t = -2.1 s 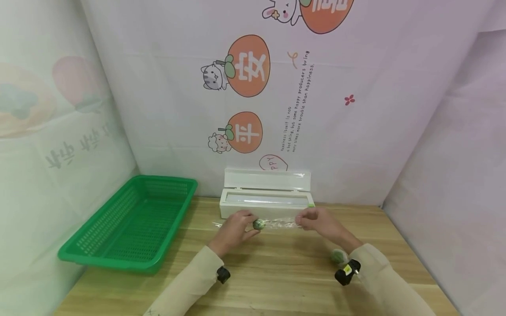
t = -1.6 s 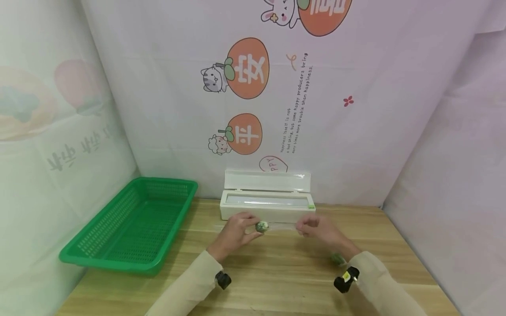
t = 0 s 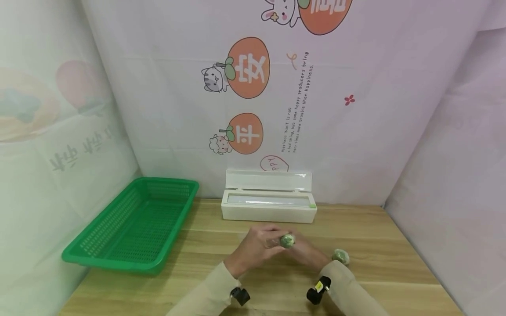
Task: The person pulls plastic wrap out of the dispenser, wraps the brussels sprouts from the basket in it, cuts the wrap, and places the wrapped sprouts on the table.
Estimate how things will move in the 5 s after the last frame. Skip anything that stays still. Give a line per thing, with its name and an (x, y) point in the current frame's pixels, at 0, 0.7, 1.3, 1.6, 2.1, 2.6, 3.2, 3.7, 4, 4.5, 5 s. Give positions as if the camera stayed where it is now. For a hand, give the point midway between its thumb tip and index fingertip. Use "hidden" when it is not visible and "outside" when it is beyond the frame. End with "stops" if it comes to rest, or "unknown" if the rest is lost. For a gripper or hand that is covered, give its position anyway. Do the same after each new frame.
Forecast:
brussels sprout in plastic wrap: (287, 240) (272, 234) (279, 242) (281, 241) (283, 238) (283, 235) (280, 233) (275, 231) (275, 227) (276, 225) (263, 224)
left hand: (292, 241) (277, 238) (278, 250) (280, 251) (281, 241) (282, 239) (283, 237) (281, 235) (281, 231) (280, 227) (269, 228)
right hand: (277, 233) (278, 234) (284, 242) (286, 241) (289, 236) (291, 233) (286, 231) (282, 229) (287, 222) (288, 228) (291, 223)

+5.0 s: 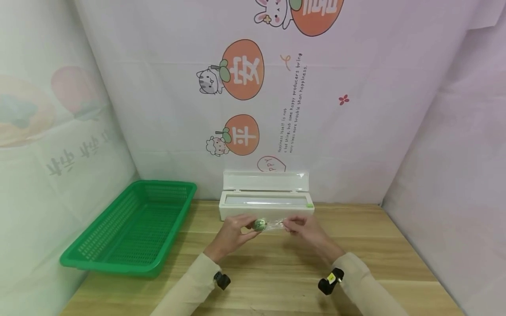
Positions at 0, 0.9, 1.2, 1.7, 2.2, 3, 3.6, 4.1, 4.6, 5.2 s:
brussels sprout in plastic wrap: (260, 225) (260, 228) (263, 228) (263, 232) (261, 232) (271, 231) (273, 229) (273, 232) (274, 238) hidden
left hand: (266, 228) (264, 231) (267, 232) (273, 234) (274, 234) (275, 235) (273, 233) (276, 236) (278, 239) unknown
right hand: (288, 223) (283, 222) (277, 225) (271, 232) (274, 230) (276, 233) (278, 234) (278, 235) (279, 241) unknown

